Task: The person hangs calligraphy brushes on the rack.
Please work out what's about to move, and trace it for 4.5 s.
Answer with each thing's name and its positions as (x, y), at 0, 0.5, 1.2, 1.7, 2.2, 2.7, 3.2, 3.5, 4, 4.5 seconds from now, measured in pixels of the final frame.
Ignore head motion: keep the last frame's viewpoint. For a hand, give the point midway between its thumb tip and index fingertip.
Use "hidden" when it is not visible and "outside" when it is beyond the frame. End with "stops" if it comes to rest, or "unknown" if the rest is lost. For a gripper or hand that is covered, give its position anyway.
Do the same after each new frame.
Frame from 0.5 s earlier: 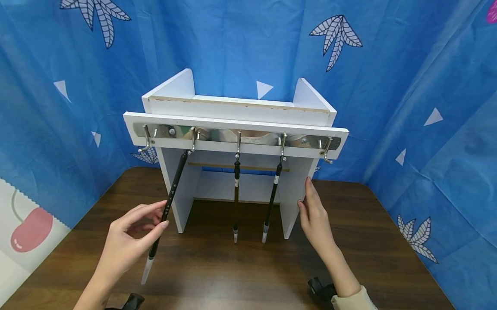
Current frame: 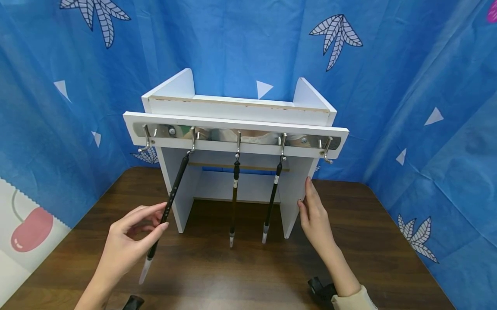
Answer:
black calligraphy brush with clear cap: (165, 217) (161, 216) (161, 216) (160, 215) (159, 214) (157, 213) (157, 213) (156, 213) (152, 211) (152, 211)
left hand: (162, 218) (159, 217) (159, 218) (157, 218) (157, 216) (155, 216) (154, 215) (153, 214) stops

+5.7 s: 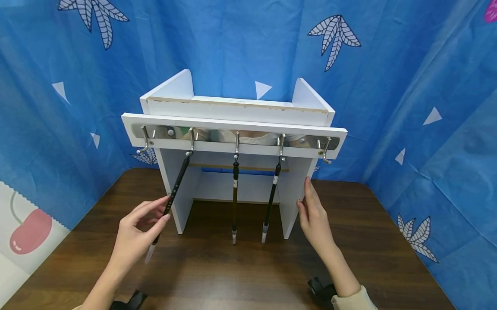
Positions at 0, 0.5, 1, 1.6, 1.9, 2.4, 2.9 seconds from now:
black calligraphy brush with clear cap: (168, 208) (175, 205) (185, 200) (189, 198) (191, 198) (197, 199) (197, 199)
left hand: (165, 210) (172, 209) (181, 205) (186, 208) (188, 209) (187, 211) (173, 220)

